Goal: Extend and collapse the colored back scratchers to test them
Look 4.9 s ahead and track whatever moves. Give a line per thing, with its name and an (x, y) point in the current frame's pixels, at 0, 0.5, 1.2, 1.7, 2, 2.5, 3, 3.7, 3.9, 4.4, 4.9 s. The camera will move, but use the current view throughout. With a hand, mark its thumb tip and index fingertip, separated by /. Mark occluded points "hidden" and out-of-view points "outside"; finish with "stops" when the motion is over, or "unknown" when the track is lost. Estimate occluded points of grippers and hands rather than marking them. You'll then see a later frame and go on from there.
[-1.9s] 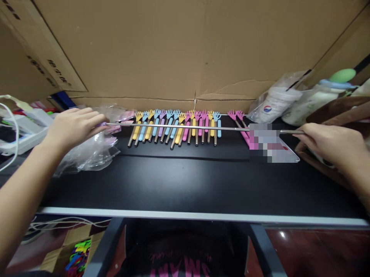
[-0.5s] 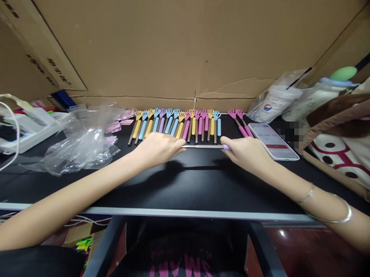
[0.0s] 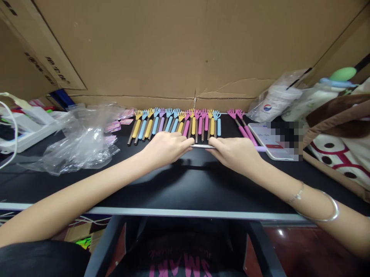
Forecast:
purple telescopic back scratcher: (205, 146) (201, 132) (204, 131) (202, 129) (202, 130) (199, 131) (206, 139) (206, 144) stops
left hand: (190, 147)/(183, 147) (151, 131)/(141, 133) (103, 123)/(95, 129) (104, 124)/(99, 128) (96, 126)/(92, 129) (97, 124)/(87, 127) (164, 137)/(154, 137) (186, 142)/(175, 143) (188, 145)/(180, 146) (189, 143)/(184, 143) (189, 143)/(182, 143)
right hand: (209, 147)/(216, 147) (247, 137)/(258, 141) (299, 135)/(303, 137) (297, 136)/(298, 136) (301, 139)/(304, 139) (295, 138)/(300, 140) (244, 138)/(251, 141) (226, 144)/(232, 147) (220, 144)/(226, 147) (211, 145)/(217, 146) (209, 146)/(217, 146)

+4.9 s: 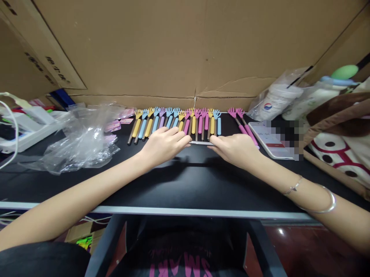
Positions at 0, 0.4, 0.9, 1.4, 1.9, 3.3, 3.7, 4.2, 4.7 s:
purple telescopic back scratcher: (205, 143) (203, 133) (204, 125) (203, 124) (207, 128) (209, 139) stops
left hand: (189, 142)/(183, 142) (152, 132)/(143, 133) (104, 118)/(98, 127) (100, 118)/(97, 124) (109, 123)/(99, 124) (172, 139)/(166, 140) (178, 143)/(171, 142) (192, 144)/(185, 142) (195, 139)/(189, 138)
right hand: (209, 145)/(217, 145) (247, 136)/(260, 140) (285, 132)/(304, 136) (291, 135)/(305, 134) (295, 132)/(307, 136) (240, 140)/(242, 142) (233, 143)/(237, 145) (212, 143)/(216, 145) (207, 143)/(214, 144)

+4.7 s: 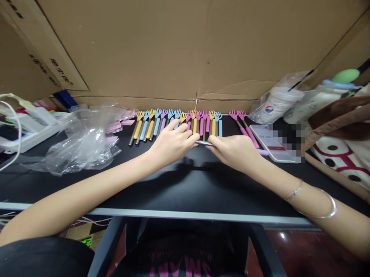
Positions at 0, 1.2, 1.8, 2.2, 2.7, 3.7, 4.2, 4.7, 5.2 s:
purple telescopic back scratcher: (209, 144) (207, 129) (208, 131) (209, 132) (209, 132) (209, 146) (207, 143) (207, 146) (207, 147)
left hand: (196, 142)/(190, 141) (109, 122)/(104, 128) (110, 128)/(102, 126) (115, 127)/(107, 129) (163, 132)/(153, 134) (196, 149)/(185, 150) (189, 145)/(179, 143) (190, 147)/(180, 147) (191, 148)/(182, 146)
right hand: (208, 146)/(215, 146) (290, 137)/(300, 138) (297, 141)/(307, 137) (294, 140)/(303, 142) (252, 134)/(259, 137) (221, 144)/(223, 146) (224, 144)/(229, 146) (221, 146)/(225, 147) (219, 147)/(225, 149)

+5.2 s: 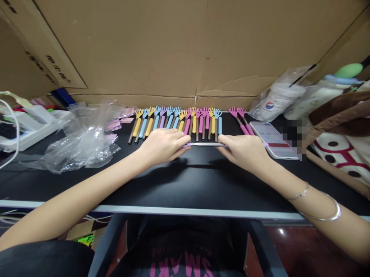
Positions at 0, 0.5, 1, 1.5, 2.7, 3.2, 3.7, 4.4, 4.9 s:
purple telescopic back scratcher: (207, 144) (207, 146) (205, 140) (214, 128) (206, 124) (206, 126) (208, 137) (207, 142) (205, 139)
left hand: (190, 145)/(181, 144) (189, 148)/(183, 147) (183, 141)/(175, 139) (135, 125)/(130, 124) (98, 119)/(102, 120) (108, 120)/(113, 121) (167, 137)/(156, 137) (190, 142)/(180, 143) (191, 140)/(187, 138)
right hand: (219, 144)/(225, 146) (214, 148)/(221, 148) (220, 143)/(229, 144) (286, 136)/(293, 135) (304, 139)/(308, 132) (294, 135)/(296, 133) (246, 137)/(253, 139) (223, 143)/(228, 145) (212, 141)/(216, 141)

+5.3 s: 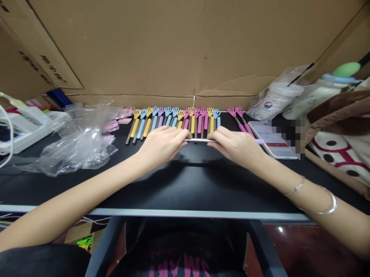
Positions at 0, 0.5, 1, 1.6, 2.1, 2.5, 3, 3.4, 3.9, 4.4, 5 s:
purple telescopic back scratcher: (204, 140) (204, 141) (206, 123) (205, 125) (205, 128) (204, 129) (210, 128) (215, 131) (208, 139) (205, 135) (205, 137)
left hand: (187, 141)/(185, 139) (183, 139)/(180, 138) (112, 118)/(107, 123) (106, 118)/(103, 125) (107, 123)/(104, 128) (113, 125)/(104, 127) (115, 124)/(107, 127) (141, 131)/(133, 132) (182, 141)/(170, 143) (175, 135)/(166, 135) (180, 138)/(172, 139)
right hand: (209, 143)/(213, 140) (214, 143)/(216, 140) (283, 134)/(289, 132) (290, 136)/(294, 131) (286, 139)/(291, 134) (290, 137)/(298, 136) (288, 140)/(303, 138) (273, 135)/(288, 139) (229, 143)/(241, 145) (232, 139)/(242, 140) (224, 139)/(234, 142)

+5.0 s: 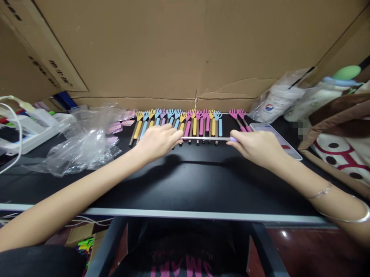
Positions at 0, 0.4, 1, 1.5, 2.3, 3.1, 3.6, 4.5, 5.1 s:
purple telescopic back scratcher: (206, 138) (205, 141) (204, 140) (208, 125) (210, 127) (214, 143) (209, 143) (206, 126) (207, 128)
left hand: (183, 140)/(174, 140) (189, 142)/(183, 142) (180, 137)/(171, 139) (111, 118)/(102, 123) (116, 121)/(105, 125) (191, 144)/(180, 146) (196, 145)/(188, 145) (106, 115)/(94, 121) (106, 121)/(97, 125)
right hand: (226, 141)/(236, 143) (214, 143)/(221, 143) (222, 141)/(232, 142) (296, 131)/(305, 134) (298, 130)/(315, 137) (228, 142)/(231, 145) (213, 144)/(216, 146) (304, 133)/(312, 138) (305, 139)/(310, 138)

